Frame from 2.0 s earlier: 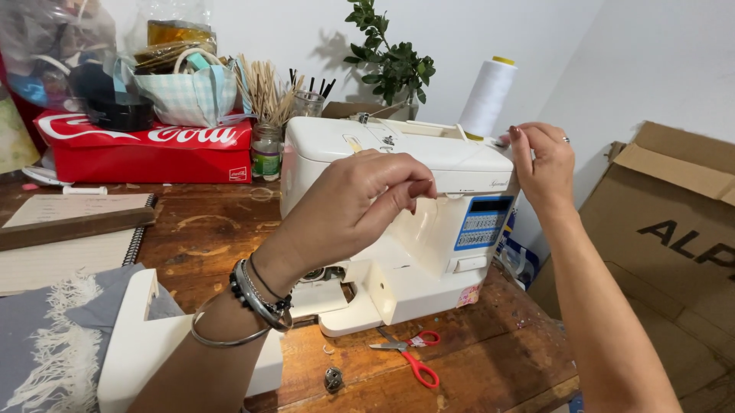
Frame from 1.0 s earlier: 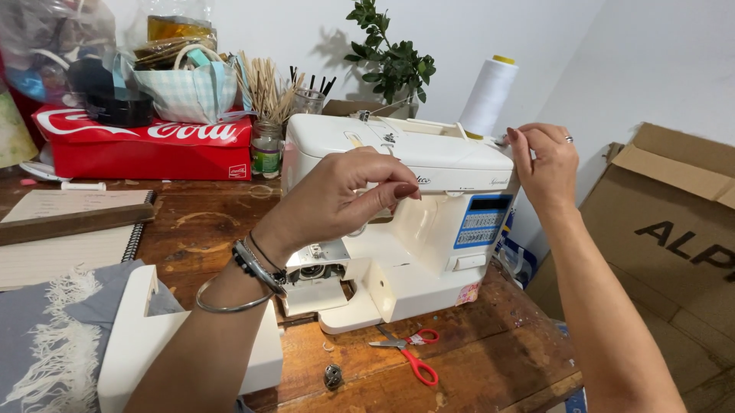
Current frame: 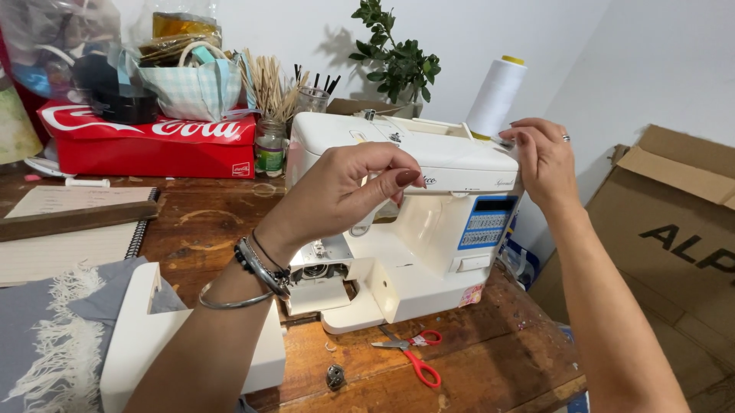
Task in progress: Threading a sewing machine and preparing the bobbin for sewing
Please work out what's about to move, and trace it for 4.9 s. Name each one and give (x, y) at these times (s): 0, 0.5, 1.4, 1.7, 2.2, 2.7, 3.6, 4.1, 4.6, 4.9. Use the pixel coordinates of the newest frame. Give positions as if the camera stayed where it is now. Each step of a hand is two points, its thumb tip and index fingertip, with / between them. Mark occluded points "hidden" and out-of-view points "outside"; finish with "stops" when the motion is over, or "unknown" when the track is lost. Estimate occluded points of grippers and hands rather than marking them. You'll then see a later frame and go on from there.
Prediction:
left hand: (408, 177)/(420, 184) (409, 173)/(422, 181) (410, 172)/(427, 177) (409, 173)/(428, 178) (417, 184)/(429, 171) (439, 223)/(449, 220) (437, 233)/(449, 238) (433, 234)/(444, 239) stops
right hand: (526, 132)/(503, 136) (524, 131)/(502, 133) (524, 131)/(509, 137) (522, 132)/(506, 133) (520, 133)/(508, 135) (519, 135)/(519, 140) (521, 132)/(520, 137) (516, 134)/(517, 138) (517, 134)/(506, 133) (518, 135)/(519, 140)

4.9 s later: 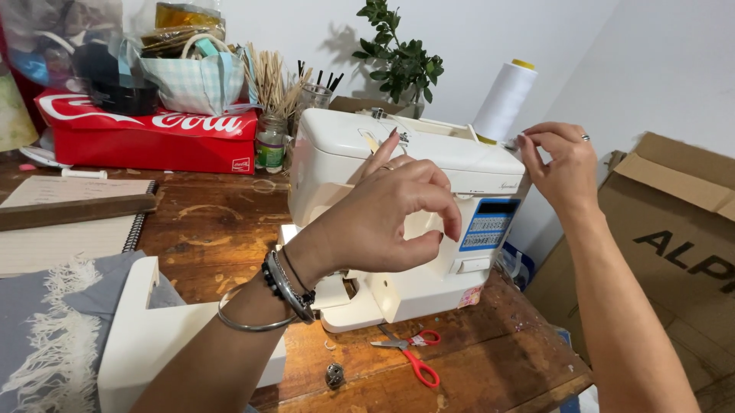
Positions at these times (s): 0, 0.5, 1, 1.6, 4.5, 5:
left hand: (437, 233)/(450, 239) (437, 236)/(449, 244) (436, 238)/(451, 245) (431, 224)/(456, 231) outside (349, 404)/(365, 406)
right hand: (524, 138)/(524, 143) (522, 136)/(509, 136) (523, 133)/(507, 135) (515, 138)/(511, 143) unknown

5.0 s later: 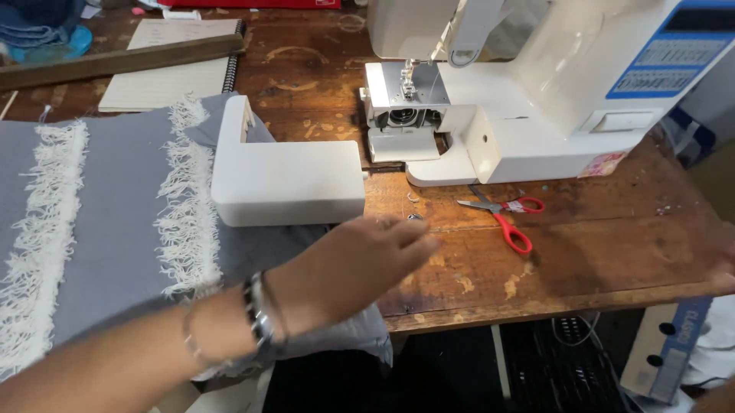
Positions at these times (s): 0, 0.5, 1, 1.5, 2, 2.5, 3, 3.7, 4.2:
metal bobbin case: (415, 218) (415, 218) (415, 218) (397, 218) (397, 208) (403, 220) (399, 228) (389, 231) (389, 234)
bobbin wound with white thread: hidden (448, 132) (463, 161) (440, 217) (402, 217) (397, 219) hidden hidden hidden
left hand: (406, 263)/(424, 267) (412, 242)/(414, 252) (418, 217)/(440, 196) (387, 217)/(404, 205) (377, 217)/(400, 190) (390, 227)/(407, 203) (399, 238)/(408, 211) (400, 246)/(390, 226) (382, 245)/(390, 229)
right hand: (733, 196)/(719, 183) (446, 138)/(445, 126) (464, 162)/(465, 152) (435, 221)/(441, 206) (407, 227)/(411, 212) (411, 224)/(416, 211) (412, 215)/(410, 216) (421, 218)/(419, 219) (418, 262)/(410, 264)

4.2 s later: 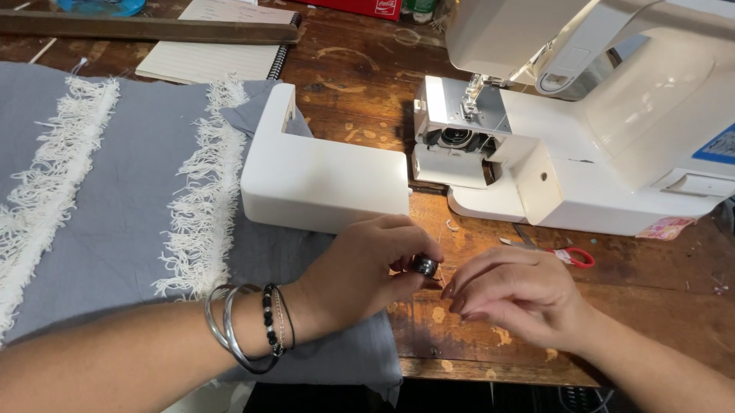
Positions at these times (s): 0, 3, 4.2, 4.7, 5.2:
metal bobbin case: (425, 266) hidden (492, 145) stops
left hand: (420, 279)/(436, 262) outside (464, 146)/(457, 157) (464, 161)/(462, 160) (448, 171)/(458, 168)
right hand: (470, 311)/(458, 311) (458, 343)/(478, 312) (580, 155)/(578, 153) stops

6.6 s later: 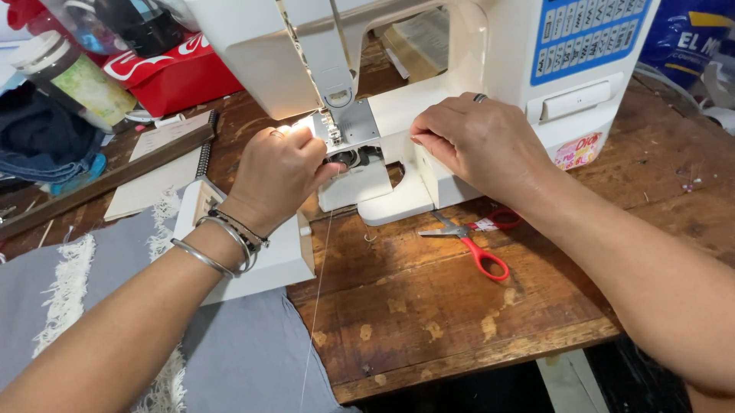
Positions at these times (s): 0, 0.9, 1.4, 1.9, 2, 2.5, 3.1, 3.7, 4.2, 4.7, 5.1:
white upper thread strand: (402, 134) (378, 137) (375, 137) (372, 141) (370, 144) (363, 176) (334, 172) (340, 172) (349, 209) (356, 135) (330, 110)
left hand: (339, 167)/(310, 162) (340, 157)/(320, 111) (318, 169)/(318, 155) (334, 161)/(329, 161) (336, 175)/(332, 182) (342, 150)/(329, 121) (350, 206)/(353, 217) (333, 203)/(335, 201) (335, 217)/(326, 214) (328, 155)/(327, 162) (287, 143)/(298, 148)
right hand: (424, 136)/(422, 133) (421, 133)/(420, 135) (416, 133)/(413, 131) (416, 136)/(413, 133) (412, 140)/(407, 138) (378, 175)/(373, 172) (343, 172)/(341, 128) (359, 198)/(351, 203) (365, 205)/(365, 204) (381, 128)/(381, 129) (353, 114)/(363, 124)

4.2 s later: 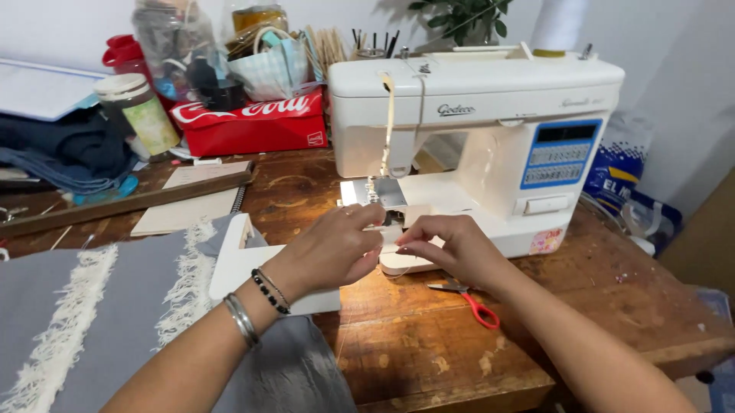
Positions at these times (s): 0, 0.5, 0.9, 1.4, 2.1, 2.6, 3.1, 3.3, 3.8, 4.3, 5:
red-handled scissors: (467, 296) (467, 296) (467, 296) (467, 296) (467, 296) (467, 291) (479, 296) (450, 279) (400, 277) (399, 273) (488, 274)
white upper thread strand: (388, 250) (396, 199) (377, 178) (375, 224) (406, 262) (388, 268) (370, 255) (372, 254) (372, 246) (372, 246) hidden
left hand: (376, 254)/(367, 252) (374, 209)/(371, 214) (342, 194)/(351, 200) (369, 212)/(375, 216) (382, 257)/(383, 257) (384, 256)/(368, 271) (366, 246)/(366, 257) (367, 248)/(366, 255) (364, 245)/(363, 250) (364, 243)/(368, 248) (364, 239)/(349, 255)
right hand: (403, 248)/(402, 248) (415, 198)/(414, 199) (389, 185)/(394, 193) (385, 229)/(380, 231) (435, 262)/(431, 261) (478, 313)/(473, 286) (488, 303)/(487, 290) (451, 315)/(446, 296) (394, 273)/(381, 296) (389, 282)/(385, 292) (499, 296)/(512, 284)

